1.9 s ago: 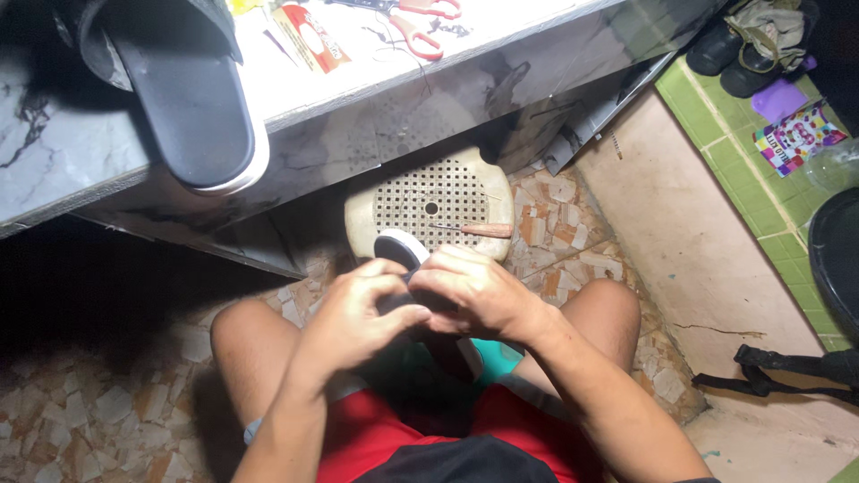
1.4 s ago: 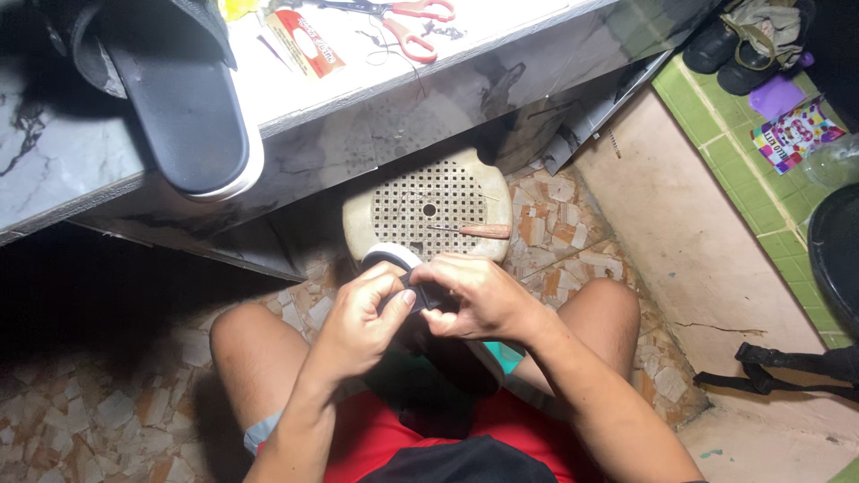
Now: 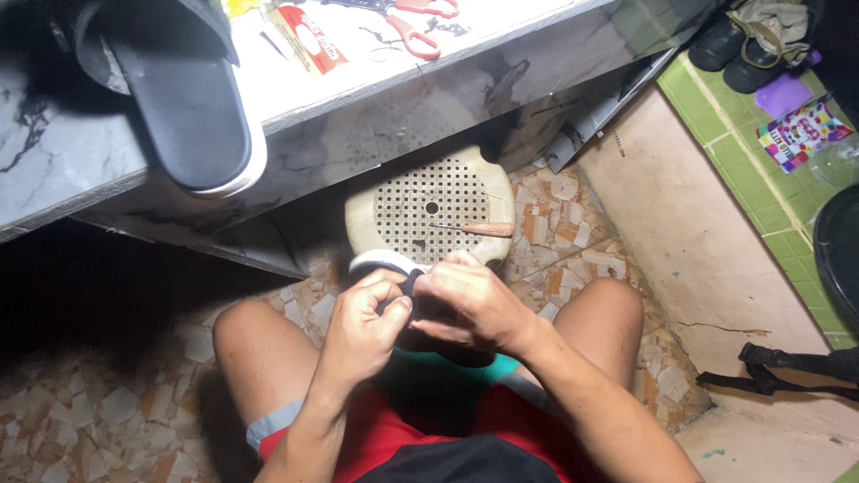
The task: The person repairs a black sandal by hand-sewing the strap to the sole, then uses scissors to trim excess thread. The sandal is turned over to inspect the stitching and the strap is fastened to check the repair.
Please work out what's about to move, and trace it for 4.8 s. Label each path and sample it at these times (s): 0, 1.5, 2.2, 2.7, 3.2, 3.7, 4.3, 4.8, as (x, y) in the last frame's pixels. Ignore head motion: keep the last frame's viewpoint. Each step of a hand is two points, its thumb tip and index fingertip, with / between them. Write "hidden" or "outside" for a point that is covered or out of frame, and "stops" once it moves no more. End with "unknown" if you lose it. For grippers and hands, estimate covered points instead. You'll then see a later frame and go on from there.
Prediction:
black slide sandal with white sole: (419, 309) (415, 326) (407, 324) (413, 340) (420, 331) (420, 329) (411, 322) (428, 298)
left hand: (404, 304)/(404, 314) (400, 306)/(388, 327) (419, 329)/(409, 321) (416, 308)/(408, 316) (406, 311)/(405, 329) (387, 297)/(396, 312) (354, 268)/(367, 282) (336, 262)/(345, 256)
right hand: (416, 329)/(417, 293) (413, 330)/(422, 291) (422, 338)/(417, 303) (427, 325)/(415, 297) (415, 340)/(418, 299) (415, 328)/(428, 295) (418, 358)/(412, 281) (434, 292)/(436, 240)

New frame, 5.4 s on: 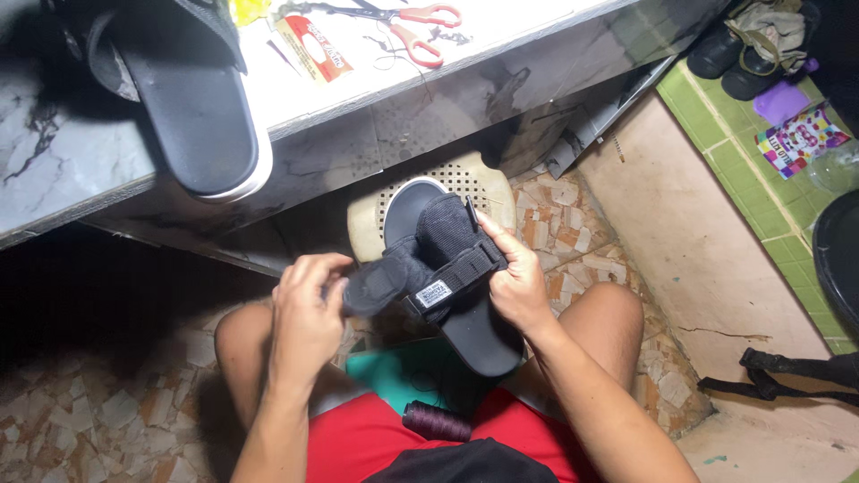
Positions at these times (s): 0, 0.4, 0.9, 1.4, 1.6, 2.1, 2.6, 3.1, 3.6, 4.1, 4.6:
black slide sandal with white sole: (450, 275) (453, 272) (447, 283) (441, 288) (435, 286) (418, 277) (425, 247) (423, 287) (419, 290) (407, 306) (405, 310)
left hand: (335, 280)/(334, 260) (401, 315)/(400, 306) (420, 322)/(399, 295) (412, 325)/(400, 308) (403, 322)/(399, 310) (390, 320)/(386, 320) (384, 335)/(370, 342) (417, 304)/(410, 278) (428, 314)/(409, 298) (413, 310)/(415, 310) (403, 314)/(407, 314)
right hand: (490, 263)/(474, 213) (495, 261)/(479, 208) (483, 273)/(464, 223) (444, 284)/(455, 223) (445, 280)/(451, 221) (431, 281)/(432, 216) (456, 261)/(440, 194) (427, 286)/(422, 231) (430, 293)/(427, 237) (423, 325)/(411, 270) (421, 326)/(410, 287)

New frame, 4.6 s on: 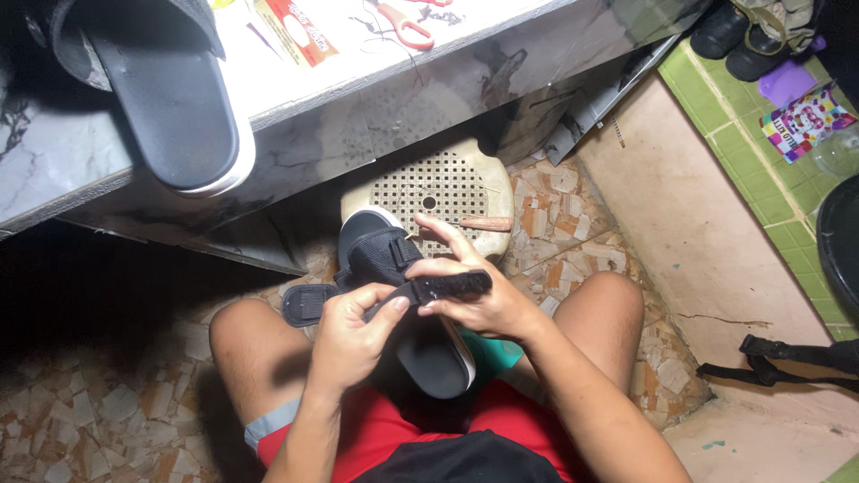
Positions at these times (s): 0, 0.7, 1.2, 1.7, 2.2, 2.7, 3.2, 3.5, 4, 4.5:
black slide sandal with white sole: (405, 298) (415, 305) (408, 309) (406, 314) (404, 316) (407, 310) (402, 309) (409, 315) (413, 317) (415, 318)
left hand: (404, 301)/(408, 301) (415, 309)/(419, 302) (407, 308)/(407, 305) (405, 318)/(409, 314) (403, 317)/(404, 320) (406, 313)/(406, 328) (401, 310)/(402, 321) (402, 312)/(406, 323) (413, 316)/(417, 321) (412, 316)/(413, 332)
right hand: (422, 314)/(411, 274) (424, 328)/(415, 287) (424, 333)/(415, 294) (417, 342)/(416, 299) (414, 344)/(409, 301) (413, 340)/(404, 300) (417, 338)/(405, 300) (413, 339)/(418, 297) (418, 341)/(419, 302) (416, 351)/(419, 311)

